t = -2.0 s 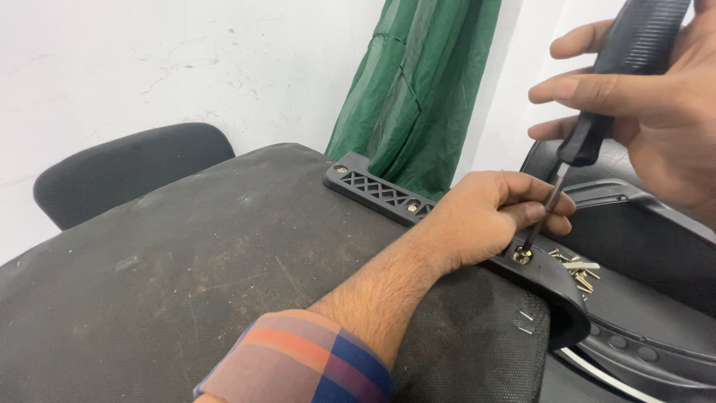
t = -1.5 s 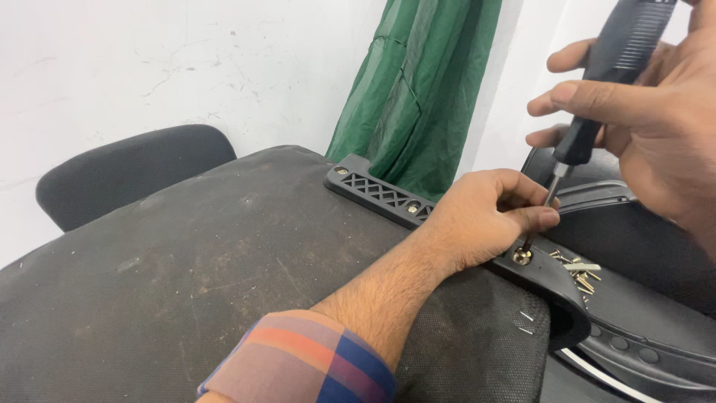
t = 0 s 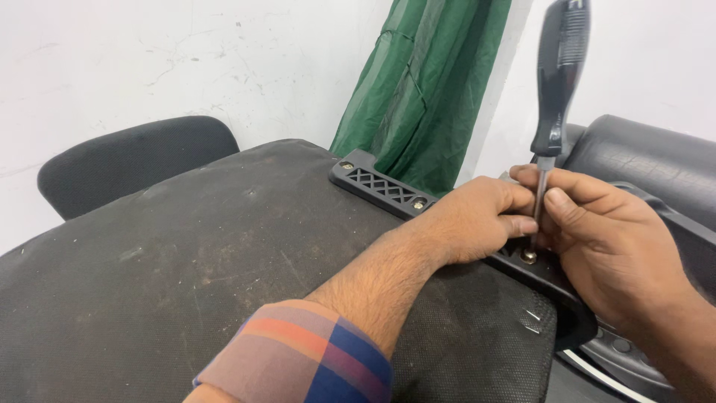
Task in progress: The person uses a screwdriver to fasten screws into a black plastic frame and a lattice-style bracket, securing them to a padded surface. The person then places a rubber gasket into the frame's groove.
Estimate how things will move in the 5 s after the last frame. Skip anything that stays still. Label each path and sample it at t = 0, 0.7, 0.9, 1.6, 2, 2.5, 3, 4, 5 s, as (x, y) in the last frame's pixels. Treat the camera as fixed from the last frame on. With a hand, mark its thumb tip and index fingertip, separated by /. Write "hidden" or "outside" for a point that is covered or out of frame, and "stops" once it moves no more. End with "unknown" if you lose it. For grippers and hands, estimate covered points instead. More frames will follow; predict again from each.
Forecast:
black-handled screwdriver: (550, 129) (601, 139) (606, 139) (576, 133) (587, 136) (573, 136) (577, 140) (568, 135) (589, 132)
left hand: (535, 228)/(537, 227) (538, 232)/(547, 230) (541, 232)/(551, 234) (539, 233)/(542, 232) (542, 232)/(543, 218) (541, 236)/(543, 227) (540, 239)/(540, 225) (544, 245)/(532, 233) (532, 312)/(520, 245)
right hand: (556, 195)/(522, 188) (555, 197)/(539, 204) (580, 190)/(539, 210) (553, 196)/(530, 200) (557, 194)/(554, 199) (566, 183)/(544, 207) (550, 194)/(525, 183) (586, 115)/outside (570, 142)/(601, 112)

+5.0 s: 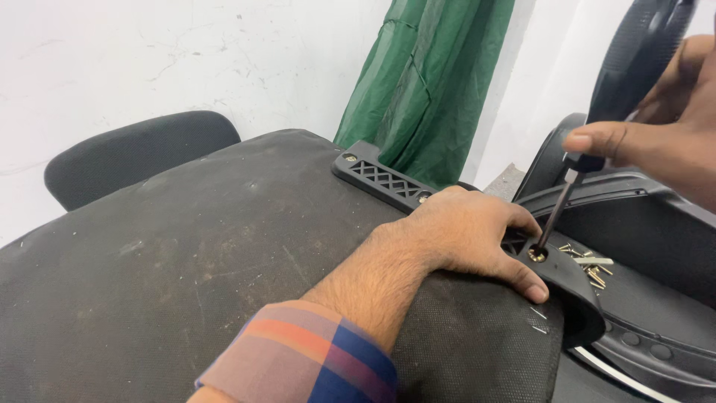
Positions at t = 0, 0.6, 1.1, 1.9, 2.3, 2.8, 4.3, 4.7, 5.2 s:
black-handled screwdriver: (601, 121) (590, 122) (609, 126) (615, 124) (626, 131) (601, 119) (445, 88) (451, 91) (448, 97)
left hand: (539, 308)/(527, 238) (540, 310)/(527, 237) (538, 309)/(527, 242) (548, 267)/(531, 230) (444, 178)/(438, 160) (438, 196)/(444, 182) (440, 153)/(443, 145) (443, 154)/(407, 115) (440, 176)/(419, 129)
right hand: (581, 132)/(614, 99) (576, 142)/(598, 106) (582, 145)/(610, 116) (590, 140)/(607, 93) (594, 140)/(646, 53) (589, 130)/outside (421, 120)/(449, 66) (448, 130)/(424, 141) (432, 143)/(444, 146)

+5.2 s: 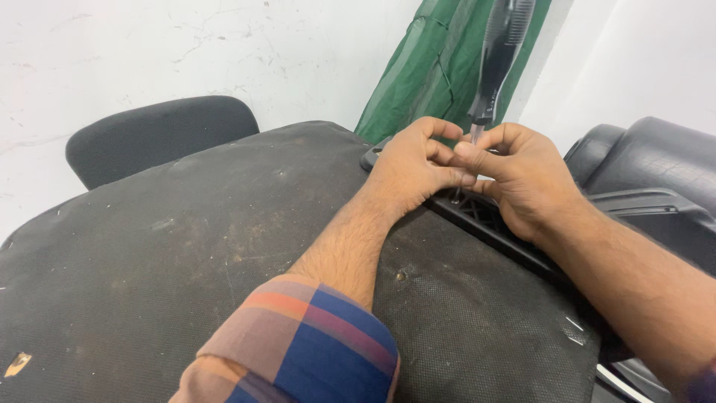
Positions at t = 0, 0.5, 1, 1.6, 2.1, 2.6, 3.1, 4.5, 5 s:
black-handled screwdriver: (488, 98) (490, 97) (485, 98) (499, 99) (531, 88) (524, 116) (651, 151) (476, 240) (476, 240)
black padded chair seat with lattice bracket: (293, 261) (293, 261) (293, 261) (293, 261) (293, 261) (318, 267) (381, 256) (338, 305) (338, 305)
black plastic armrest frame: (643, 207) (643, 207) (643, 207) (643, 207) (643, 207) (643, 207) (643, 207) (643, 207) outside
left hand: (472, 179)/(452, 129) (469, 174)/(446, 118) (464, 182)/(457, 168) (477, 182)/(470, 175) (483, 170)/(476, 167) (123, 194)/(55, 215) (215, 171)/(176, 194) (554, 173)/(510, 151) (539, 188)/(493, 192)
right hand: (466, 145)/(478, 149) (474, 144)/(466, 148) (462, 148)/(464, 147) (473, 147)/(483, 146) (497, 118)/(497, 115) (484, 152)/(485, 162) (599, 190)/(589, 206) (566, 265)/(579, 246) (549, 317)/(565, 289)

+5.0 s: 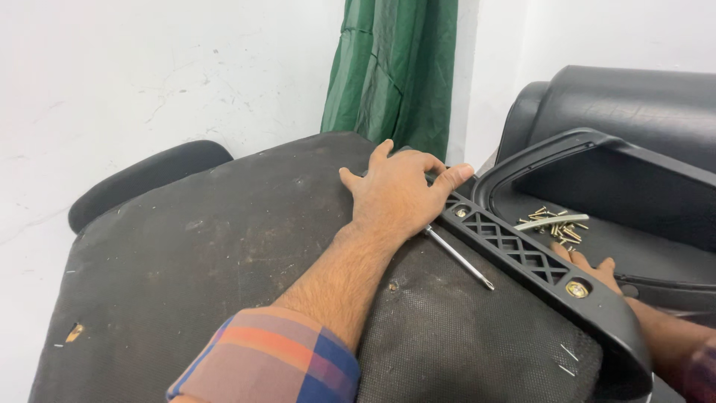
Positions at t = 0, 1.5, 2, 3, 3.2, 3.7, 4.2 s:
black plastic armrest frame: (654, 285) (349, 121) (254, 282) (232, 272) (211, 283) (226, 268) (215, 283)
curved pale gray gasket strip: hidden (299, 102) (254, 267) (239, 244) (250, 233) (235, 231) (234, 249)
left hand: (471, 171)/(439, 182) (180, 115)/(230, 122) (104, 164)/(127, 175) (265, 193)/(259, 181) (277, 249)/(269, 247) (244, 258)/(256, 255) (198, 296)/(216, 293)
right hand: (538, 288)/(550, 257) (420, 130)/(351, 95) (339, 242)/(240, 268) (289, 215)/(282, 225) (285, 216)/(279, 213) (283, 201)/(278, 198) (294, 205)/(292, 200)

